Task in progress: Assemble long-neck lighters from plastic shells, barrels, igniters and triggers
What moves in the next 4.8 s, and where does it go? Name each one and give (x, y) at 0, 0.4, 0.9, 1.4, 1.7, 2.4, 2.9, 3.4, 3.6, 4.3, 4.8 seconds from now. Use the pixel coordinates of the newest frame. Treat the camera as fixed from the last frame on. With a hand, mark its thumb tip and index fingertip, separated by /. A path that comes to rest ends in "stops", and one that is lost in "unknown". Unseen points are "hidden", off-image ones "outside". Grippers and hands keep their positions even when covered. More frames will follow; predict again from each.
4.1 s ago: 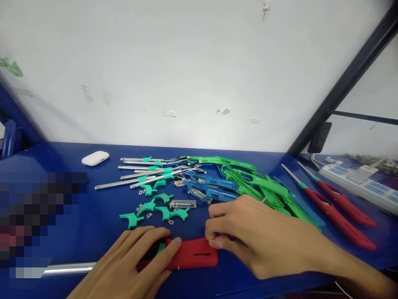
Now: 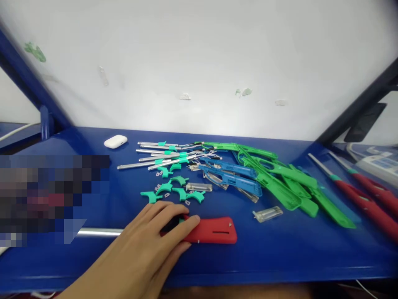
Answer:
purple-handled screwdriver: hidden hidden hidden hidden (296, 203) (280, 209) (279, 203) (270, 205) (264, 209) (264, 204) (262, 204)
left hand: (182, 235)/(202, 220) (174, 238)/(204, 222) (181, 234)/(206, 215) (182, 238)/(206, 212) (184, 239)/(204, 211) (184, 239)/(205, 212) (183, 238)/(204, 213) (182, 238)/(200, 220) (181, 238)/(202, 219) (180, 239)/(203, 219) (182, 237)/(204, 216)

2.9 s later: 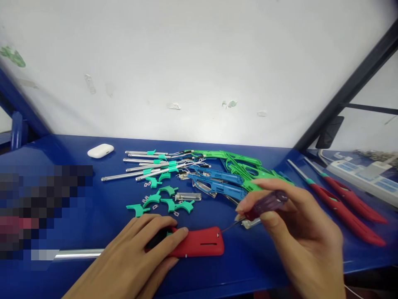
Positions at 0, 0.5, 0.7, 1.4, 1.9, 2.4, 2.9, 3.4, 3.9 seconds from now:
purple-handled screwdriver: (257, 210) (249, 213) (244, 217) (244, 213) (242, 213) (245, 221) (238, 226) (244, 223) (242, 218)
left hand: (171, 253)/(193, 225) (170, 254)/(189, 232) (169, 254)/(190, 231) (168, 255)/(192, 231) (170, 252)/(192, 227) (169, 255)/(190, 233) (171, 251)/(194, 226) stops
right hand: (252, 203)/(253, 182) (239, 211)/(237, 198) (243, 212)/(228, 199) (233, 214)/(231, 193) (243, 213)/(232, 185) (243, 221)/(236, 197) (243, 223)/(219, 203) (242, 219)/(232, 200) (243, 213)/(227, 193)

